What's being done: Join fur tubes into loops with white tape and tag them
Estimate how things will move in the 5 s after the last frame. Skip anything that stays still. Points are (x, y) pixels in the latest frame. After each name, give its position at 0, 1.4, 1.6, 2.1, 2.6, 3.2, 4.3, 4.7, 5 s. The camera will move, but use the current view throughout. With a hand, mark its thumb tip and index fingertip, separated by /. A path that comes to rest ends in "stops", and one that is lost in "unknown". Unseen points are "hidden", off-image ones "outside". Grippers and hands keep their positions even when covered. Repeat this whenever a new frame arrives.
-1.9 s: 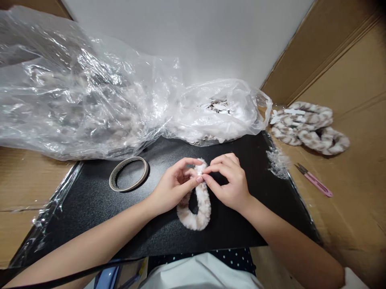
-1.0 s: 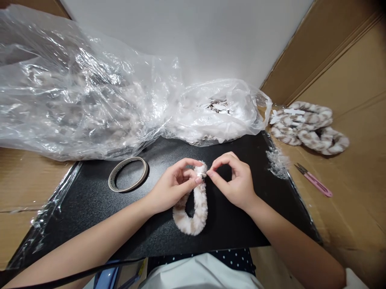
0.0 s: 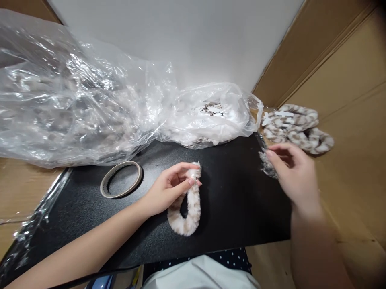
pink thread snips: hidden (211, 184) (211, 184) (209, 181) (209, 181) (204, 182) (206, 179) (260, 150) (285, 149)
left hand: (196, 180)/(198, 170) (196, 185)/(200, 169) (197, 186)/(201, 171) (198, 187)/(202, 173) (199, 188)/(202, 175) (198, 190)/(201, 178) (199, 191)/(202, 179) (199, 190)/(200, 176) (198, 185)/(197, 172)
right hand: (265, 153)/(266, 153) (216, 183)/(216, 191) (213, 184)/(213, 189) (210, 182)/(212, 187) (210, 181)/(213, 187) (210, 183)/(216, 189) (201, 182)/(205, 181) (247, 159)/(260, 164) (276, 155)/(284, 160)

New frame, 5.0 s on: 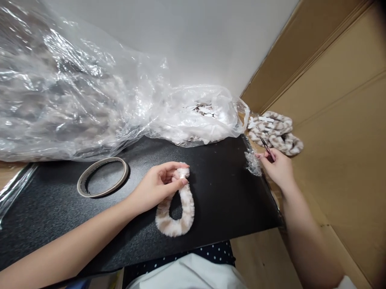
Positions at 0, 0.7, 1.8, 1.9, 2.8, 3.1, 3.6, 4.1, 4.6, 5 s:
white and brown fur loop with tag: (176, 205) (173, 205) (173, 191) (178, 189) (183, 189) (180, 180) (178, 173) (182, 172) stops
pink thread snips: (268, 149) (273, 150) (284, 171) (284, 171) (284, 171) (284, 171) (283, 169) (219, 184) (196, 180) (192, 180)
left hand: (190, 181)/(189, 169) (189, 180)/(187, 169) (175, 172)/(180, 160) (173, 172)/(178, 161) (185, 177)/(191, 176) (177, 168)/(182, 154) (184, 175)/(190, 161) (187, 184)/(192, 166) stops
right hand: (260, 155)/(266, 159) (264, 157)/(266, 158) (183, 186)/(180, 181) (184, 177)/(187, 183) (203, 171)/(192, 163) (282, 161)/(283, 158) (280, 169)/(282, 172) (223, 175)/(223, 175) (202, 181)/(207, 184) (196, 181)/(203, 184)

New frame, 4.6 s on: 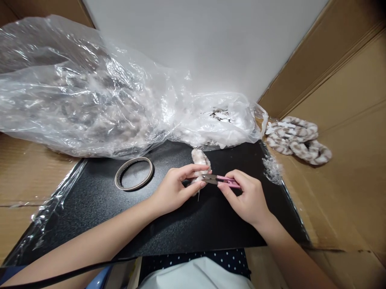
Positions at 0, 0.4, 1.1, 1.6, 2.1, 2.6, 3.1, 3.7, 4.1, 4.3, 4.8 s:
white and brown fur loop with tag: (201, 170) (201, 171) (199, 173) (200, 173) (199, 173) (200, 173) (200, 172) (201, 171) (203, 165) (204, 161) (210, 175)
pink thread snips: (222, 181) (217, 181) (214, 177) (212, 177) (213, 177) (213, 177) (240, 160) (312, 184) (327, 192) stops
left hand: (205, 184)/(209, 169) (206, 184)/(209, 170) (208, 183)/(207, 169) (208, 183)/(208, 171) (208, 182)/(207, 171) (208, 183)/(207, 173) (207, 181)/(205, 169) (194, 161)/(195, 156) (195, 161)/(191, 153) (196, 162)/(194, 155) (199, 169)/(201, 173)
right hand: (220, 183)/(225, 187) (215, 183)/(221, 187) (211, 180)/(217, 186) (209, 180)/(214, 185) (210, 179)/(215, 186) (209, 179)/(213, 185) (241, 163)/(236, 167) (306, 183)/(308, 189) (206, 189)/(211, 160) (207, 164)/(206, 156) (212, 174)/(219, 159)

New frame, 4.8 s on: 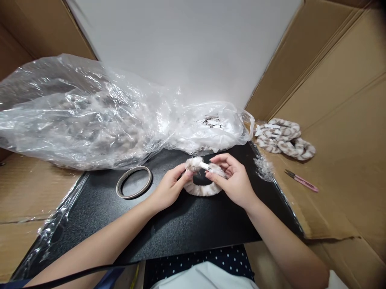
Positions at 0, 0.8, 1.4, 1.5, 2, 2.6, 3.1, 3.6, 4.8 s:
white and brown fur loop with tag: (204, 177) (204, 185) (202, 181) stops
pink thread snips: (302, 181) (302, 181) (301, 179) (301, 178) (247, 165) (205, 179) (202, 178) stops
left hand: (193, 172)/(197, 176) (199, 176)/(199, 189) (199, 178)/(203, 168) (200, 181)/(203, 169) (202, 185)/(205, 171) (200, 186)/(202, 171) (201, 186)/(202, 171) (200, 183)/(202, 170) (200, 184)/(200, 174)
right hand: (205, 175)/(211, 162) (222, 164)/(215, 162) (296, 182)/(299, 183) (298, 180)/(301, 182) (250, 167)/(241, 168) (206, 182)/(209, 184) (203, 183)/(208, 185) (203, 180)/(208, 184) (200, 180)/(205, 187)

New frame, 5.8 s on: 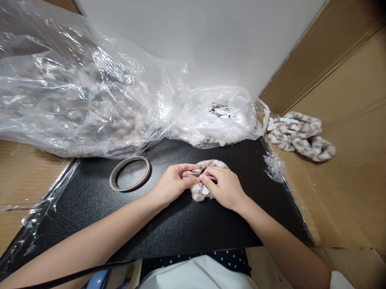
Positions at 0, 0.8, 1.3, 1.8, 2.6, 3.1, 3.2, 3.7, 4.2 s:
white and brown fur loop with tag: (208, 179) (208, 180) (207, 180) (212, 184) (312, 124) (296, 127) stops
pink thread snips: (204, 175) (205, 175) (219, 165) (246, 162) (333, 124) (328, 181) (330, 182) (334, 188) hidden
left hand: (204, 181)/(204, 168) (204, 181)/(203, 168) (206, 179)/(202, 167) (203, 177)/(204, 169) (203, 181)/(206, 181) (195, 174)/(179, 152) (202, 179)/(186, 155) (285, 187)/(271, 161) (37, 235)/(4, 208)
right hand: (201, 176)/(208, 184) (201, 176)/(205, 184) (216, 164)/(217, 175) (225, 169)/(234, 168) (318, 122)/(318, 127) (316, 177)/(319, 183) (315, 178)/(317, 182) (315, 181)/(312, 178) (288, 184)/(282, 168)

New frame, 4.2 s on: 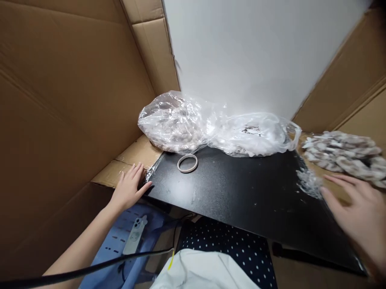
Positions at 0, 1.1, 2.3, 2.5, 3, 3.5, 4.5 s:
left hand: (151, 180)/(144, 165) (285, 180)/(284, 180) (199, 152)/(199, 152) (199, 155)/(201, 155) (199, 156)/(201, 157) (199, 158)/(201, 158) (201, 159)/(202, 159)
right hand: (314, 188)/(309, 174) (218, 226)/(214, 214) (197, 177)/(201, 162) (230, 172)/(233, 158) (219, 174)/(223, 160) (265, 173)/(271, 161) (286, 182)/(283, 165)

